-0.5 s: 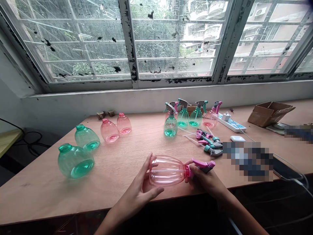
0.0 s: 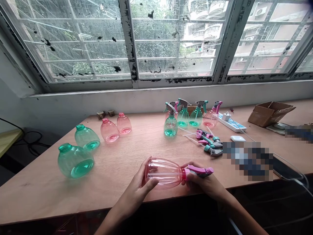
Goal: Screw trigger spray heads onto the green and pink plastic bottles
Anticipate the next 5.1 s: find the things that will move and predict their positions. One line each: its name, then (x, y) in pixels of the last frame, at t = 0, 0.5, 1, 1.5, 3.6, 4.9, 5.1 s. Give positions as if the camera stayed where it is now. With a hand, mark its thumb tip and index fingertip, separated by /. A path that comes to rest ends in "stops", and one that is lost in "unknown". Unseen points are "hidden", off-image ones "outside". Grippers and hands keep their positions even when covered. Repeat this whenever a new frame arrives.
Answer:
pink plastic bottle: (163, 174) (166, 175) (166, 176) (158, 164) (150, 126) stops
pink and grey trigger spray head: (200, 172) (199, 165) (196, 162) (153, 140) (148, 109) stops
green plastic bottle: (76, 161) (76, 161) (76, 161) (76, 161) (113, 158) (149, 165) (160, 169)
teal and grey trigger spray head: (213, 151) (213, 151) (213, 151) (213, 151) (213, 151) (211, 159) (193, 167)
left hand: (156, 176)/(152, 157) (164, 191)/(156, 158) (166, 191)/(157, 157) (164, 174)/(153, 149) (124, 164)/(111, 147) (149, 173)/(141, 150) (159, 179)/(151, 154)
right hand: (185, 173)/(183, 172) (187, 164)/(180, 164) (190, 173)/(185, 167) (156, 171)/(157, 147) (201, 156)/(205, 143) (208, 161)/(205, 153) (185, 169)/(185, 159)

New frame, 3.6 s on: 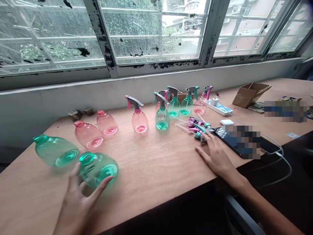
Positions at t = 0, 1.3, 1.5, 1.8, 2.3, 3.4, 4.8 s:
green plastic bottle: (98, 170) (145, 172) (159, 174) (158, 181) (159, 184) (161, 179) (162, 178)
teal and grey trigger spray head: (202, 136) (206, 147) (190, 158) (187, 160) stops
left hand: (113, 176)/(93, 158) (147, 180)/(132, 158) (158, 183)/(146, 159) (162, 191)/(141, 159) (145, 186)/(133, 158) (160, 193)/(144, 159) (161, 195)/(143, 159)
right hand: (197, 147)/(200, 133) (210, 157)/(204, 146) (187, 171)/(185, 156) (182, 171)/(181, 161) (184, 175)/(182, 166) (184, 173)/(182, 164) (184, 167)/(182, 162)

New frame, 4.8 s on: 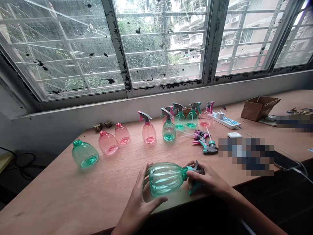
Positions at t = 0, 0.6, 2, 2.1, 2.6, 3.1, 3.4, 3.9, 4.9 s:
right hand: (186, 172)/(186, 169) (187, 174)/(185, 169) stops

